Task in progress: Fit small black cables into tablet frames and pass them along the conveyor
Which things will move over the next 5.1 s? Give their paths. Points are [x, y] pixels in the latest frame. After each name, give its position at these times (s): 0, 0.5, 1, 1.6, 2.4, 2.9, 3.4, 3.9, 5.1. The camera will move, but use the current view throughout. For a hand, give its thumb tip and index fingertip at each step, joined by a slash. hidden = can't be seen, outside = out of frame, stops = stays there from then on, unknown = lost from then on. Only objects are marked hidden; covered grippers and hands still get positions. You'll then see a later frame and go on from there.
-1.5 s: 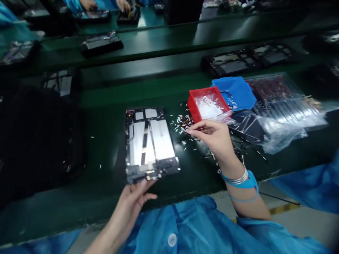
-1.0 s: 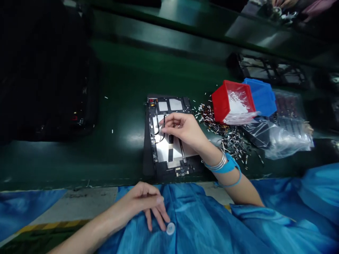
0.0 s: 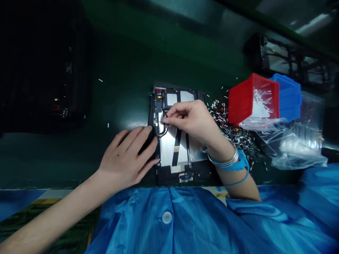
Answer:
open tablet frame on black pad: [176, 135] [176, 135] [176, 135] [176, 135] [161, 131] [132, 59] outside stops
small black cable: hidden hidden hidden hidden hidden [246, 156] [259, 147] [227, 127] [222, 116]
left hand: [153, 154]/[156, 141] [157, 154]/[163, 136] [158, 156]/[164, 137] [159, 157]/[168, 138] [151, 174]/[146, 146] unknown
right hand: [157, 120]/[165, 122] [164, 114]/[167, 116] [163, 114]/[168, 116] [164, 115]/[167, 116] [190, 158]/[194, 140] [248, 157]/[244, 156] [260, 148]/[260, 151] [232, 126]/[232, 127] [235, 113]/[222, 119]

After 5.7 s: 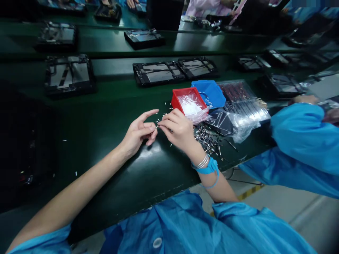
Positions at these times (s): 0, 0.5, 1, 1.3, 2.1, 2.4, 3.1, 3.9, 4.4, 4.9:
open tablet frame on black pad: [158, 73] [152, 79] [145, 86] [126, 160] [147, 159] stops
small black cable: [157, 126] [158, 119] [176, 112] [171, 114] [120, 149] [121, 150] [125, 148] [126, 146] stops
right hand: [160, 124]/[157, 126] [171, 118]/[162, 116] [180, 111]/[174, 113] [173, 115]/[175, 115] [123, 155]/[121, 153] [123, 155]/[122, 154] [124, 152]/[126, 154] [126, 151]/[127, 154] [127, 150]/[127, 150] [128, 149]/[127, 149]

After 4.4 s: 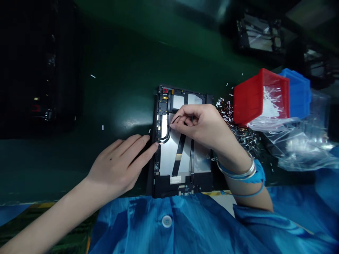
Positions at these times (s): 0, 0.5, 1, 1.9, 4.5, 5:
left hand: [137, 155]/[155, 145] [161, 164]/[167, 142] [163, 165]/[169, 143] [163, 163]/[171, 143] unknown
right hand: [172, 125]/[174, 126] [173, 124]/[172, 125] [174, 124]/[172, 125] [173, 121]/[173, 123] [267, 142]/[266, 141] [271, 146]/[266, 145]

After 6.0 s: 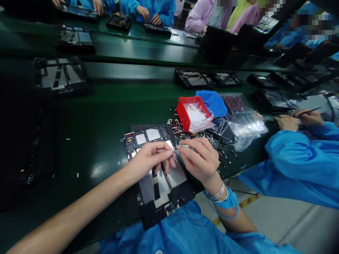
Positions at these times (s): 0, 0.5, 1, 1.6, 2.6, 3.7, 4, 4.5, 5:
small black cable: [176, 149] [168, 155] [169, 145] [165, 144] [163, 143] [137, 157] [137, 157] [140, 152] [139, 152]
left hand: [178, 153]/[174, 159] [167, 155]/[165, 161] [172, 152]/[168, 151] [167, 149]/[168, 147] [164, 148]/[166, 149] [119, 198]/[128, 185] [121, 197]/[133, 180] [128, 200]/[139, 180] [128, 200]/[141, 179]
right hand: [182, 148]/[174, 153] [172, 152]/[170, 156] [169, 143]/[170, 144] [176, 140]/[170, 142] [172, 137]/[167, 136] [136, 162]/[137, 158] [138, 160]/[138, 158] [137, 156]/[139, 156] [138, 155]/[139, 156]

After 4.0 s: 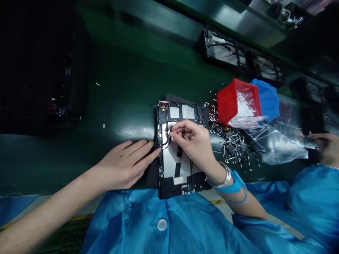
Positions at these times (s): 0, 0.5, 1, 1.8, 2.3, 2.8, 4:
open tablet frame on black pad: [182, 148] [182, 148] [182, 148] [182, 148] [146, 132] [125, 3] outside
open tablet frame on black pad: [225, 49] [225, 49] [225, 49] [225, 49] [225, 49] [225, 49] [214, 54]
left hand: [143, 163]/[161, 152] [151, 168]/[167, 154] [151, 168]/[169, 153] [165, 147]/[175, 133] [133, 161]/[117, 130] [136, 7]/outside [204, 40]/[203, 38]
right hand: [171, 133]/[171, 132] [169, 129]/[171, 130] [169, 128]/[170, 129] [197, 124]/[197, 121] [195, 137]/[185, 117] [187, 143]/[179, 132] [184, 140]/[180, 140]

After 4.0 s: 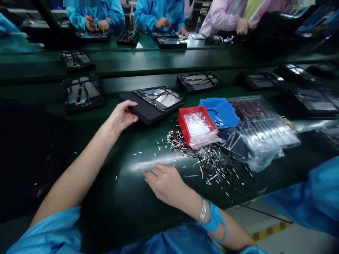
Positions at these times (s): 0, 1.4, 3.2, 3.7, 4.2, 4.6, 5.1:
open tablet frame on black pad: [157, 100] [140, 195] [146, 203] [145, 209] stops
small black cable: hidden hidden [202, 168] [228, 158] [232, 154] [166, 189] [156, 178]
left hand: [136, 103]/[135, 103] [117, 251]/[102, 227] [133, 155]/[135, 149] unknown
right hand: [147, 179]/[147, 179] [141, 148]/[138, 141] [206, 169]/[202, 171] [231, 160]/[228, 160] [239, 158]/[235, 156] [176, 189]/[177, 188] [162, 182]/[156, 180]

